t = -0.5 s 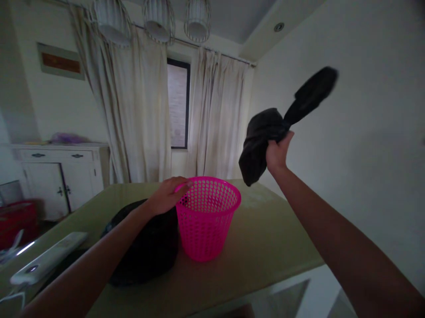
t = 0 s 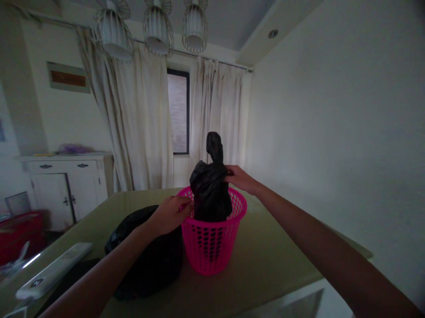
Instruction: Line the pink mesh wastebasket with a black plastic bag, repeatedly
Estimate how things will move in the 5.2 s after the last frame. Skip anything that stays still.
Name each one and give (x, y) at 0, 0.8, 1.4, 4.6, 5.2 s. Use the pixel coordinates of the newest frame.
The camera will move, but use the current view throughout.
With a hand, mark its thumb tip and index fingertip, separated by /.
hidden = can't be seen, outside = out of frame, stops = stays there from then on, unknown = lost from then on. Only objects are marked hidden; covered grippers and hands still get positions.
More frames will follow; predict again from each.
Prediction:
black plastic bag: (211, 190) (205, 202) (209, 204) stops
left hand: (193, 203)/(191, 214) (193, 193)/(197, 186) (205, 193)/(205, 188) (191, 188)/(192, 183) (186, 185)/(184, 188)
right hand: (218, 178)/(216, 176) (220, 195)/(225, 195) (222, 198)/(223, 196) (231, 201)/(229, 201) (225, 203)/(224, 199)

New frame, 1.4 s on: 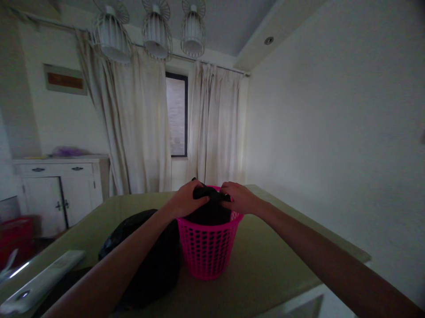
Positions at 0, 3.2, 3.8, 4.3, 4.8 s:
black plastic bag: (208, 208) (209, 209) (208, 209) (207, 213) (206, 231)
left hand: (203, 196)/(203, 191) (189, 192)/(190, 186) (185, 189)/(182, 192) (171, 210)/(176, 214) (169, 233)/(172, 225)
right hand: (221, 202)/(222, 199) (230, 204)/(228, 205) (224, 207)/(222, 202) (237, 219)/(233, 212) (238, 243)/(231, 230)

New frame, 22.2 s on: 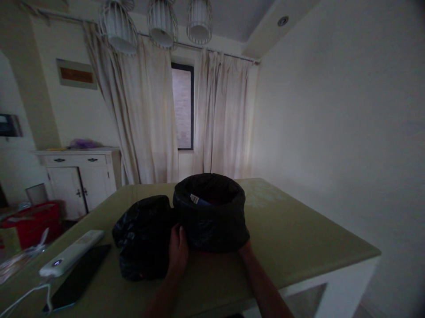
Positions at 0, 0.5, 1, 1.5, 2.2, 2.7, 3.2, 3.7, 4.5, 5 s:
black plastic bag: (211, 214) (208, 210) (206, 198) (210, 192) (210, 189) (213, 189) (212, 185) (213, 183) (209, 186) (214, 188)
left hand: (180, 227)/(182, 223) (170, 228)/(168, 218) (187, 216)/(167, 201) (188, 202)/(186, 198) (192, 198)/(189, 180) (193, 197)/(195, 181) (197, 195)/(192, 176) (185, 171)/(180, 154) (191, 156)/(194, 165) (220, 187)/(215, 172)

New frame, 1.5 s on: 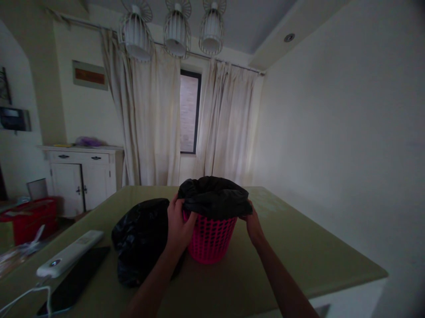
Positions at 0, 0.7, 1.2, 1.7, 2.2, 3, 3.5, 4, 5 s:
black plastic bag: (214, 199) (214, 195) (216, 195) (216, 191) (218, 189) (215, 193) (219, 195) (220, 195) (221, 186)
left hand: (193, 208)/(190, 203) (196, 204)/(194, 185) (196, 203)/(199, 187) (201, 201)/(196, 181) (191, 176)/(186, 159) (200, 162)/(201, 171) (225, 195)/(220, 179) (223, 188)/(223, 183) (215, 184)/(216, 181)
right hand: (244, 204)/(240, 198) (238, 194)/(233, 191) (238, 182)/(234, 185) (226, 166)/(217, 157) (245, 158)/(238, 152) (223, 172)/(226, 165) (219, 173)/(222, 175) (235, 172)/(230, 165) (227, 185)/(222, 175)

